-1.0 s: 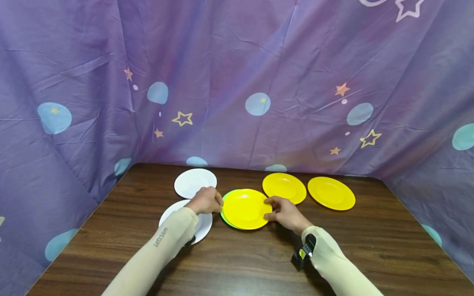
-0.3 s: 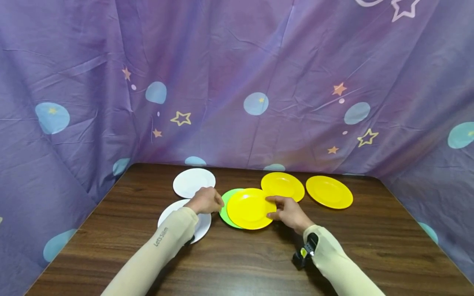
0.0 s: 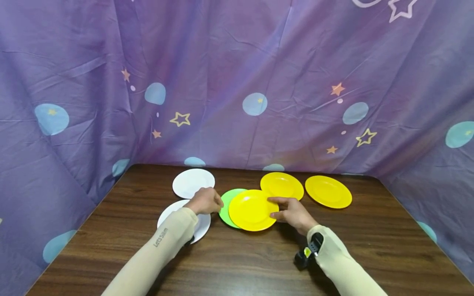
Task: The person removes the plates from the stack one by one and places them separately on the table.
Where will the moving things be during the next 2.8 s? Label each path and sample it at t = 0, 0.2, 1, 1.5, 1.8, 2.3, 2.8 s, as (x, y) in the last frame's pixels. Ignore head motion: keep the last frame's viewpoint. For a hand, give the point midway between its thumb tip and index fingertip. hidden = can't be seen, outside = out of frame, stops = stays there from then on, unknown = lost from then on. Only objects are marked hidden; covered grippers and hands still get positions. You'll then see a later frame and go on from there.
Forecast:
yellow plastic plate: (253, 210) (256, 211) (278, 214) (289, 222) (295, 226) stops
right hand: (274, 206) (277, 205) (298, 209) (310, 215) (314, 220) stops

